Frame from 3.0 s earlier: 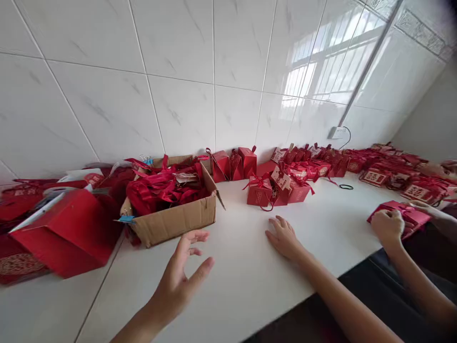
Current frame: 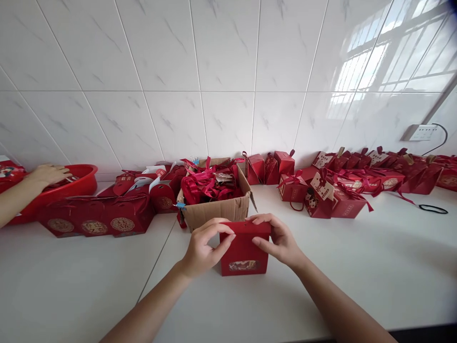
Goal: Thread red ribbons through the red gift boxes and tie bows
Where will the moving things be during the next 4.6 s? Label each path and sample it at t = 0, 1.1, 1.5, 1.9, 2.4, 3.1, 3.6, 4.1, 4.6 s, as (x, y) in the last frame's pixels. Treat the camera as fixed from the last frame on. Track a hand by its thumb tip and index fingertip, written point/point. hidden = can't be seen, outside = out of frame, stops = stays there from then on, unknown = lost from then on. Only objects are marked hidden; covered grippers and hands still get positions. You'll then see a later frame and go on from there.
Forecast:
red gift box with oval emblem: (244, 250) (263, 237) (260, 244) (256, 245) (252, 246) stops
white illustrated wedding card: hidden (220, 152) (259, 215) (252, 238) (250, 232) stops
left hand: (228, 236)/(232, 237) (216, 152)/(215, 155) (240, 212)/(245, 216) (243, 251)/(246, 234) (244, 224)/(239, 211) (246, 223)/(240, 218) stops
right hand: (255, 237)/(255, 222) (263, 225)/(261, 226) (264, 221)/(261, 213) (270, 220)/(269, 218) (262, 219)/(262, 218) (265, 218)/(261, 216) (264, 218)/(261, 216) (263, 219)/(261, 217) (251, 227)/(256, 223)

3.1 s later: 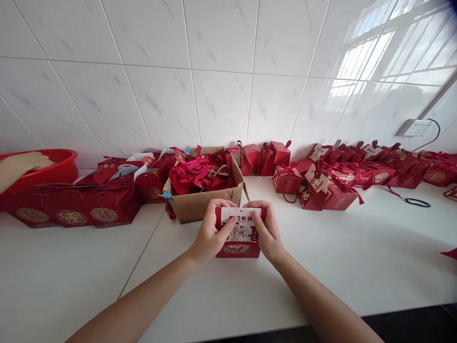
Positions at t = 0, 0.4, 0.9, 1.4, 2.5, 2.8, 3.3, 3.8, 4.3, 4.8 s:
red gift box with oval emblem: (239, 240) (239, 240) (238, 240) (238, 239) (240, 237) (240, 237) (240, 239) (267, 285) (266, 284) (258, 286)
white illustrated wedding card: (239, 225) (239, 224) (239, 225) (239, 223) (238, 225) (238, 224) (239, 227) (275, 277) (273, 280) (268, 280)
gold ribbon: hidden hidden hidden hidden hidden hidden (254, 180) (241, 299) (244, 283) (246, 280)
right hand: (256, 211)/(252, 209) (255, 211)/(252, 209) (255, 212)/(252, 210) (241, 221)/(247, 216) (241, 223)/(247, 219) (241, 221)/(247, 218) (242, 222)/(248, 220) (279, 274)/(274, 252) (279, 300)/(272, 275) (274, 289)/(272, 269)

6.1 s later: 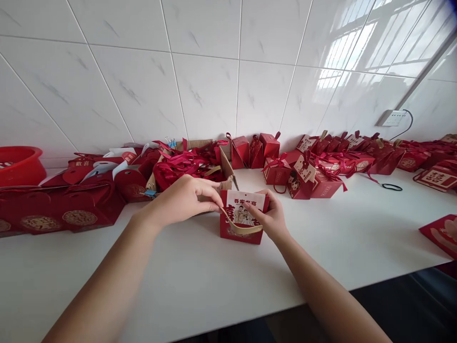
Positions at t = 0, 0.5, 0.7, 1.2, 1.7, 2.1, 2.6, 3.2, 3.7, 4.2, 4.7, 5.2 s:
red gift box with oval emblem: (241, 222) (241, 221) (241, 221) (239, 223) (239, 224) (240, 223) (241, 223) (230, 225) (237, 227) (232, 232) stops
white illustrated wedding card: (243, 208) (243, 208) (244, 208) (243, 208) (244, 212) (245, 213) (241, 217) (230, 217) (237, 221) (232, 227) stops
gold ribbon: (241, 229) (245, 239) (246, 240) (249, 236) (257, 240) (257, 240) (266, 229) (251, 200) (261, 210) (254, 228) (254, 226) (254, 222)
left hand: (222, 208)/(225, 210) (227, 212)/(233, 214) (228, 212)/(234, 217) (231, 208)/(237, 212) (241, 205)/(244, 211) (242, 208)/(244, 211) (241, 210)/(236, 209) (233, 207)/(223, 210) (244, 222)/(234, 221) (242, 228)/(231, 228) stops
right hand: (246, 205)/(255, 204) (243, 209)/(253, 203) (242, 209)/(253, 201) (242, 209)/(251, 202) (240, 213)/(246, 207) (240, 214)/(244, 208) (240, 217)/(245, 214) (268, 197)/(256, 199) (262, 204)/(257, 193) (256, 223)/(244, 215) (250, 221)/(238, 218) (248, 214)/(239, 218)

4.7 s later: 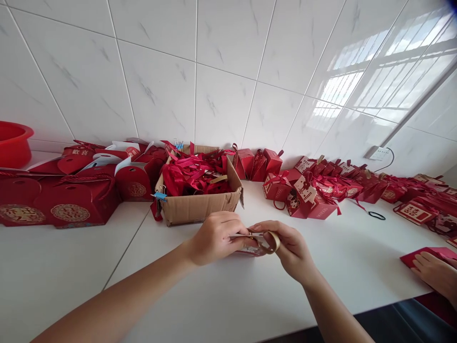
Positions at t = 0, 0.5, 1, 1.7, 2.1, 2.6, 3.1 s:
red gift box with oval emblem: (248, 246) (249, 245) (250, 244) (253, 242) (260, 236) (259, 236) (262, 233)
white illustrated wedding card: (248, 240) (249, 240) (250, 240) (252, 238) (256, 236) stops
left hand: (257, 243)/(247, 239) (259, 244)/(248, 242) (258, 244)/(247, 235) (259, 243)/(256, 235) (259, 237)/(257, 232) (256, 233)/(259, 228) (256, 228)/(256, 229)
right hand: (265, 236)/(254, 231) (265, 229)/(255, 232) (266, 235)/(257, 238) (268, 245)/(261, 239) (263, 252)/(260, 235) (263, 240)/(259, 233) (262, 238)/(260, 230)

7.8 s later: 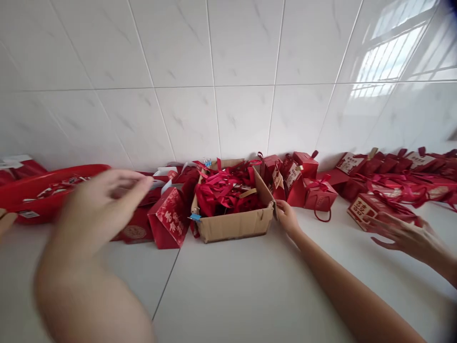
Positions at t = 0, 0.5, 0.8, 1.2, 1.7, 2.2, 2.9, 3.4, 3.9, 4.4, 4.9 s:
red gift box with calligraphy: (169, 219) (203, 232) (233, 242) (276, 258) (280, 262) (279, 265) (274, 265) stops
red ribbon with flower piece: hidden hidden hidden hidden hidden hidden hidden hidden hidden (245, 174) (237, 163)
right hand: (272, 201)/(273, 197) (295, 185)/(292, 183) (278, 227)/(279, 201) (287, 240)/(299, 213) (292, 240)/(297, 238) (287, 248)/(285, 246) stops

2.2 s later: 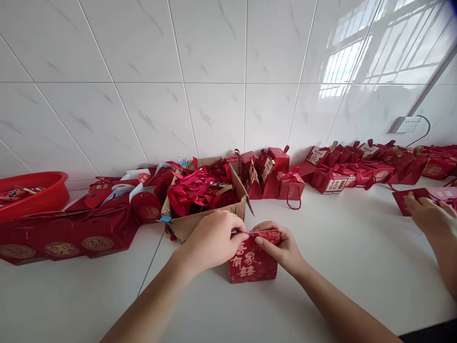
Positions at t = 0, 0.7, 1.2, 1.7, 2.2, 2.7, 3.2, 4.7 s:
red gift box with calligraphy: (253, 257) (248, 258) (246, 256) (245, 255) (244, 254) (247, 255) (245, 255) (269, 295)
red ribbon with flower piece: hidden hidden hidden hidden (220, 174) (209, 162) hidden (250, 243)
left hand: (248, 236)/(249, 245) (213, 189)/(212, 186) (210, 189)/(208, 186) (215, 188)/(212, 186) (210, 182)/(212, 182) (217, 145)/(209, 147) unknown
right hand: (255, 239)/(255, 238) (255, 236)/(253, 238) (254, 235)/(253, 236) (254, 235)/(255, 234) (255, 235)/(254, 233) (254, 236)/(254, 236) (255, 235)/(254, 235) (271, 299)/(252, 235)

